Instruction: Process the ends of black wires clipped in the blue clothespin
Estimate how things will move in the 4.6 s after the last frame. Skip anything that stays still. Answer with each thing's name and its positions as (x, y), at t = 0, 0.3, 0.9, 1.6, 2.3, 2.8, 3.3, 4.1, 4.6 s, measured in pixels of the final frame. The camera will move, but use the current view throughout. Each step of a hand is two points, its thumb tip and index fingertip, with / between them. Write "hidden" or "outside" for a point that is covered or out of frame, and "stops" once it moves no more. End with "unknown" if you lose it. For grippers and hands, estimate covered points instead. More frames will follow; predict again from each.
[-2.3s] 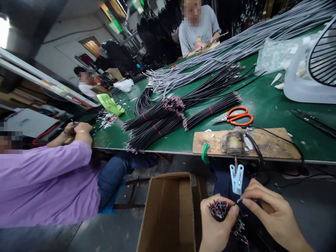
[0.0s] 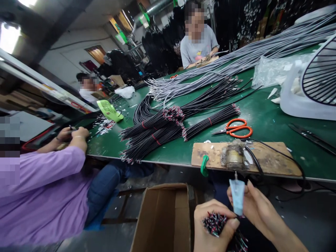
bundle of black wires: (215, 223) (220, 228) (220, 232) (220, 236) (217, 233) (218, 229) (209, 228) (216, 225) (227, 226)
left hand: (236, 221)/(238, 222) (236, 227)/(237, 227) (239, 240)/(225, 236) (236, 230)/(234, 232) (237, 227)/(231, 232) (239, 228)/(234, 231) (239, 229)/(230, 228) (235, 225)/(234, 234) (253, 233)/(237, 227)
right hand: (244, 181)/(232, 193) (246, 213)/(240, 224) (239, 226)/(237, 227) (246, 221)/(241, 225) (242, 224)/(240, 223) (242, 221)/(242, 231) (239, 185)/(226, 192) (242, 205)/(242, 211) (238, 221)/(239, 226)

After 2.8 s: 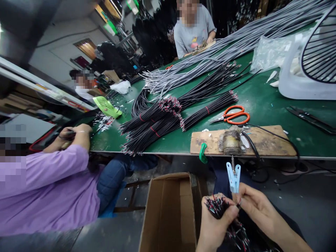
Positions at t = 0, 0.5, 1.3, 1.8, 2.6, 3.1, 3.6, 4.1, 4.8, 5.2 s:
bundle of black wires: (217, 207) (209, 206) (216, 203) (226, 204) (217, 209) (218, 207) (217, 207) (211, 210) (212, 200) (217, 205)
left hand: (236, 205)/(232, 209) (236, 205)/(227, 205) (233, 202)/(232, 210) (249, 209)/(234, 205) (237, 206)/(228, 215) (240, 206)/(232, 213) (235, 204)/(234, 211) (238, 207)/(238, 210) (234, 195)/(236, 199) (237, 207)/(235, 208)
right hand: (239, 199)/(239, 208) (237, 168)/(224, 175) (240, 186)/(240, 191) (236, 200)/(236, 203) (241, 201)/(241, 209) (238, 198)/(239, 207) (237, 198)/(241, 208) (239, 174)/(230, 180) (245, 169)/(231, 177) (238, 192)/(239, 200)

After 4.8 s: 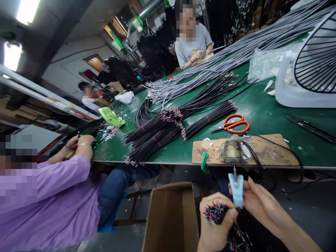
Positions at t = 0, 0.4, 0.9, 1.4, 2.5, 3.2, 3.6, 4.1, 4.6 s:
bundle of black wires: (216, 213) (221, 219) (220, 222) (221, 221) (221, 222) (218, 226) (215, 212) (217, 215) (225, 217)
left hand: (238, 208)/(240, 212) (242, 222)/(240, 222) (241, 225)/(233, 224) (240, 224)/(235, 229) (241, 228)/(233, 229) (246, 234)/(244, 231) (241, 213)/(238, 213) (242, 217)/(240, 220) (241, 217)/(234, 214)
right hand: (247, 179)/(234, 188) (242, 205)/(244, 213) (243, 214)/(244, 227) (244, 218)/(241, 225) (243, 219)/(241, 225) (242, 186)/(235, 194) (237, 175)/(229, 186) (250, 187)/(241, 188) (242, 209)/(248, 220)

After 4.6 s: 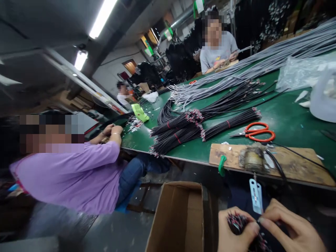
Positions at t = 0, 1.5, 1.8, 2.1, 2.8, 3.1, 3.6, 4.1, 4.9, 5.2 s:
bundle of black wires: (238, 223) (240, 238) (237, 233) (231, 229) (230, 217) (233, 217) (233, 219) (240, 227) (233, 228) (238, 228)
left hand: (256, 228)/(248, 223) (260, 237)/(259, 243) (257, 231)/(257, 240) (252, 225)/(256, 237) (254, 218)/(256, 221) (255, 219)/(258, 225) (254, 219)/(258, 225) (260, 233)/(253, 239) (253, 226)/(253, 231) (261, 228)/(261, 234)
right hand: (259, 219)/(264, 231) (261, 233)/(261, 240) (259, 223)/(263, 235) (257, 224)/(257, 232) (255, 182)/(246, 194) (257, 182)/(250, 198) (270, 189)/(255, 198) (255, 227)/(250, 226) (264, 219)/(261, 219) (272, 231)/(262, 219)

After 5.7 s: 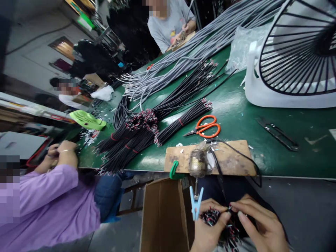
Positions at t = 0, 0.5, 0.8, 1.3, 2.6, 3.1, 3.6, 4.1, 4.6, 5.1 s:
bundle of black wires: (212, 218) (213, 232) (201, 232) (184, 230) (179, 230) (197, 218) (194, 222) (191, 225) stops
left hand: (227, 214)/(226, 215) (235, 231)/(232, 232) (216, 228)/(213, 227) (198, 222)/(202, 226) (199, 231)/(201, 229) (213, 224)/(206, 218) (205, 222)/(200, 215) (205, 222)/(203, 228) (205, 219)/(205, 225) (204, 218)/(202, 225)
right hand: (239, 216)/(232, 208) (238, 229)/(228, 224) (216, 231)/(210, 234) (210, 227)/(200, 230) (209, 193)/(204, 194) (199, 217)/(203, 224) (206, 215)/(204, 219) (209, 215)/(207, 221) (211, 214)/(208, 220) (212, 217)/(205, 214)

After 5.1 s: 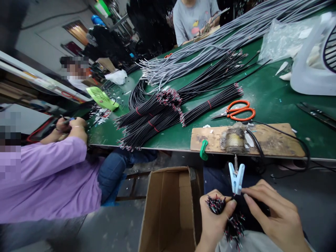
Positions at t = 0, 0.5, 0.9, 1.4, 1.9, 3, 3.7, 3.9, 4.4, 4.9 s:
bundle of black wires: (216, 204) (217, 204) (217, 204) (210, 210) (215, 201) (215, 207) (217, 208) (217, 207) (220, 209) (214, 202)
left hand: (234, 200)/(230, 207) (235, 201)/(231, 208) (234, 201)/(230, 208) (238, 213)/(233, 210) (237, 200)/(235, 199) (232, 207)/(229, 211) (241, 209)/(243, 212) (239, 208)/(240, 213) (242, 210)/(244, 214) (239, 202)/(240, 202)
right hand: (246, 198)/(240, 193) (239, 197)/(235, 195) (236, 198)/(235, 198) (241, 169)/(227, 175) (243, 165)/(230, 177) (240, 201)/(233, 203) (241, 196)/(241, 204) (243, 202)/(240, 204) (241, 200)/(240, 208) (239, 165)/(229, 176)

